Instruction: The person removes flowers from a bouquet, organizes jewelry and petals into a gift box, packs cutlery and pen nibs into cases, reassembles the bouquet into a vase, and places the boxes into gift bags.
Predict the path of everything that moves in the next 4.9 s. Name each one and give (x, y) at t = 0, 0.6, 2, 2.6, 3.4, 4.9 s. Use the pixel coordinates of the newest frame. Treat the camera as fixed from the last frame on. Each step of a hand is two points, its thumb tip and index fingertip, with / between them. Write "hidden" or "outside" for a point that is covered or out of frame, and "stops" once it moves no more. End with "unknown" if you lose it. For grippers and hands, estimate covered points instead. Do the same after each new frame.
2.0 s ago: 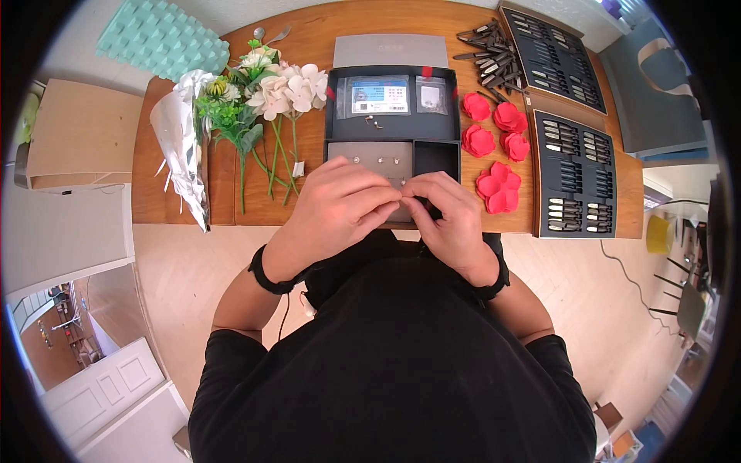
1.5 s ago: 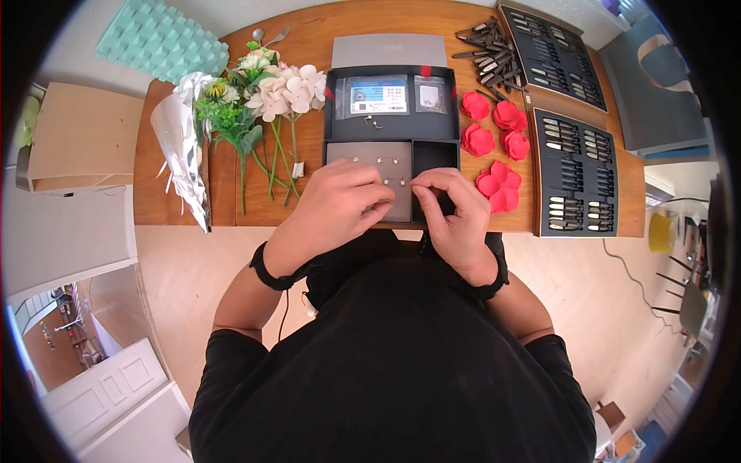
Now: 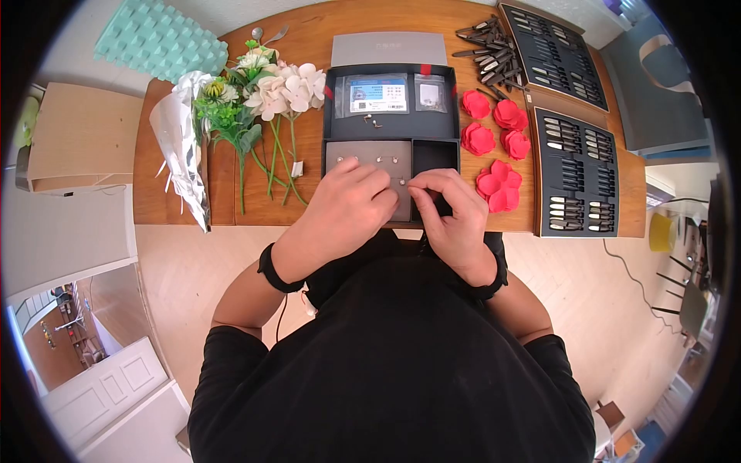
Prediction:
left hand: (390, 205)/(385, 201) (386, 206)/(384, 199) (388, 205)/(381, 202) (390, 206)/(385, 200) (386, 206)/(385, 201) (373, 207)/(370, 200)
right hand: (413, 188)/(416, 183) (413, 188)/(415, 183) (413, 188)/(415, 183) (413, 188)/(415, 183) (413, 189)/(414, 182) (401, 208)/(402, 203)

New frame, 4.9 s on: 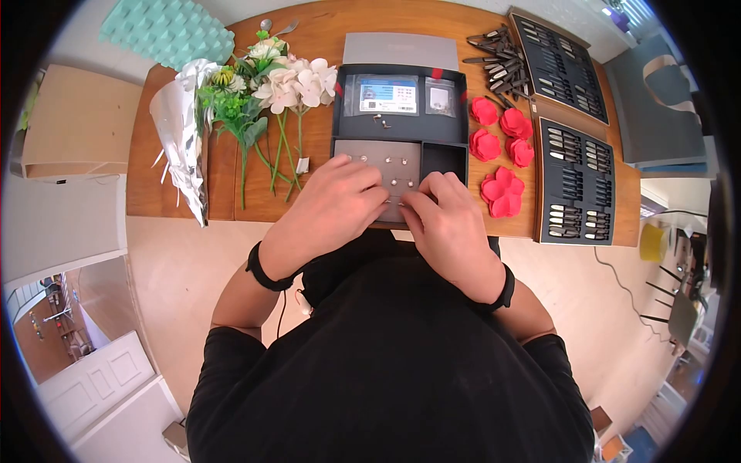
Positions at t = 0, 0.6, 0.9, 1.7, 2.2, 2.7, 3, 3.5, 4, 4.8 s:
pearl stud earring: (384, 124) (384, 124) (384, 124) (384, 124) (385, 124) (381, 144) (378, 159) (371, 195) (407, 217) (392, 204)
left hand: (381, 207)/(379, 200) (383, 207)/(377, 201) (383, 206)/(377, 202) (345, 142)/(352, 132) (376, 118)/(382, 109) (374, 96)/(383, 91) (368, 148)/(377, 135) (357, 203)/(359, 199) (404, 226)/(406, 205) (390, 208)/(391, 193)
right hand: (409, 210)/(411, 204) (410, 206)/(410, 200) (411, 206)/(410, 202) (472, 224)/(480, 216) (501, 226)/(511, 217) (481, 221)/(489, 212) (422, 194)/(425, 176) (378, 203)/(378, 188) (417, 214)/(413, 209) (404, 200)/(403, 193)

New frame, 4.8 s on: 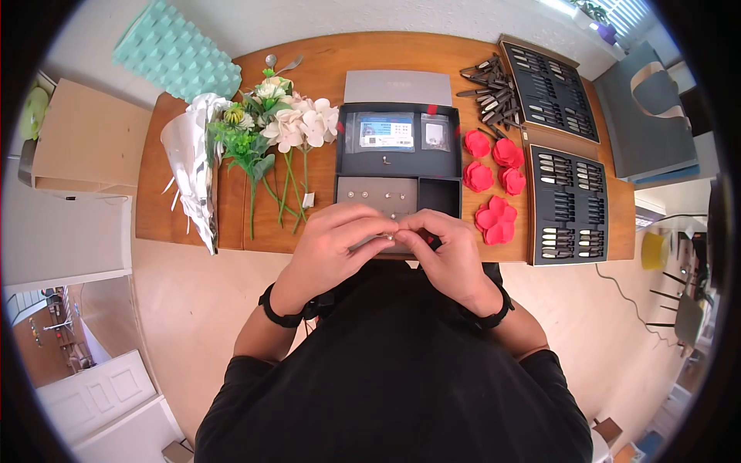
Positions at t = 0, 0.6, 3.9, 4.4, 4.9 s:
pearl stud earring: (391, 237) (366, 218) hidden hidden (368, 216)
left hand: (389, 241)/(390, 228) (367, 226)/(367, 213) (362, 221)/(364, 212) stops
right hand: (402, 234)/(401, 228) (422, 217)/(423, 209) (426, 212)/(429, 207) stops

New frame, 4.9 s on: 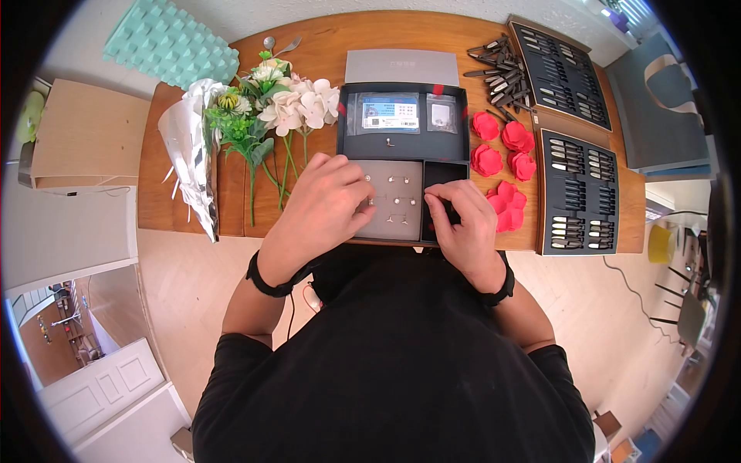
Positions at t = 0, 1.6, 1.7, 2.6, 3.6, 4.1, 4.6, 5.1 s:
pearl stud earring: (389, 142) (389, 142) (389, 142) (389, 142) (389, 142) (389, 142) (389, 142) (398, 181)
left hand: (368, 205)/(367, 199) (365, 208)/(366, 199) (366, 208)/(367, 199) (364, 209)/(364, 198) (363, 207)/(363, 199) (363, 222)/(362, 217) (361, 207)/(361, 198) (383, 140)/(377, 140)

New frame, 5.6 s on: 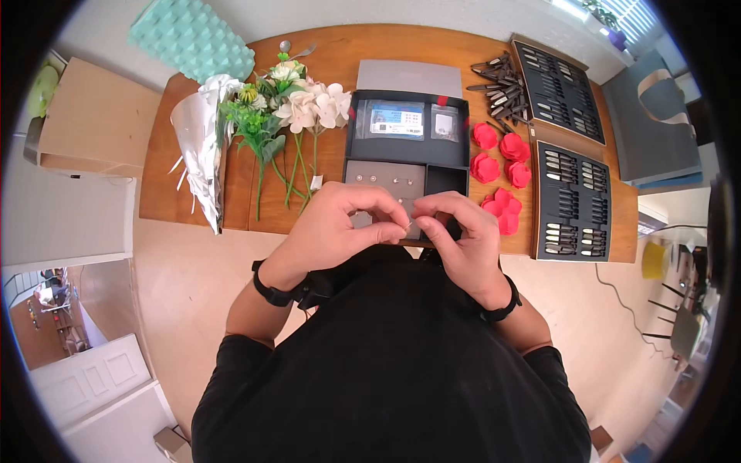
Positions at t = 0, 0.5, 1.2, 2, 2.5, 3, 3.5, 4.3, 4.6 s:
pearl stud earring: (411, 220) (404, 210) (411, 201) (404, 214) (384, 203) stops
left hand: (396, 233)/(400, 228) (397, 218)/(397, 209) (396, 209)/(400, 198) (396, 217)/(398, 206) (378, 205)/(382, 196) (386, 205)/(387, 197) stops
right hand: (421, 217)/(421, 204) (406, 209)/(404, 203) (423, 193)/(416, 196) (412, 204)/(404, 209) (438, 196)/(438, 187) (434, 196)/(436, 187) stops

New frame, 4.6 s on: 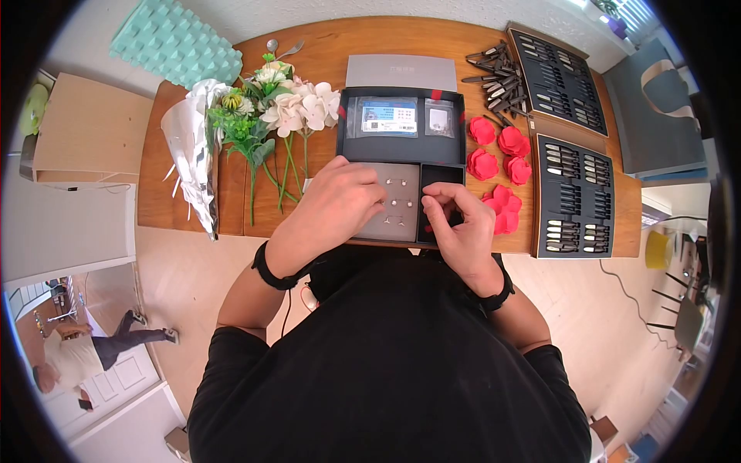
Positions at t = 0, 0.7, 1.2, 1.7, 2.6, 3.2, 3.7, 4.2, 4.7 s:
red petal flower: (482, 131) (482, 131) (482, 131) (482, 131) (478, 132) (488, 132) (437, 200) (447, 200) (454, 188)
left hand: (380, 210)/(380, 202) (380, 210)/(379, 201) (289, 203)/(285, 222) (297, 192)/(295, 219) (312, 196)/(298, 219) (313, 196)/(300, 217) (423, 208)/(415, 182) (442, 199)/(441, 188) (448, 183)/(455, 176)
right hand: (425, 199)/(429, 189) (425, 200)/(428, 190) (514, 225)/(518, 214) (516, 154)/(520, 144) (487, 136)/(482, 124) (493, 137)/(489, 127) (436, 199)/(437, 188) (466, 218)/(469, 206) (482, 227)/(484, 219)

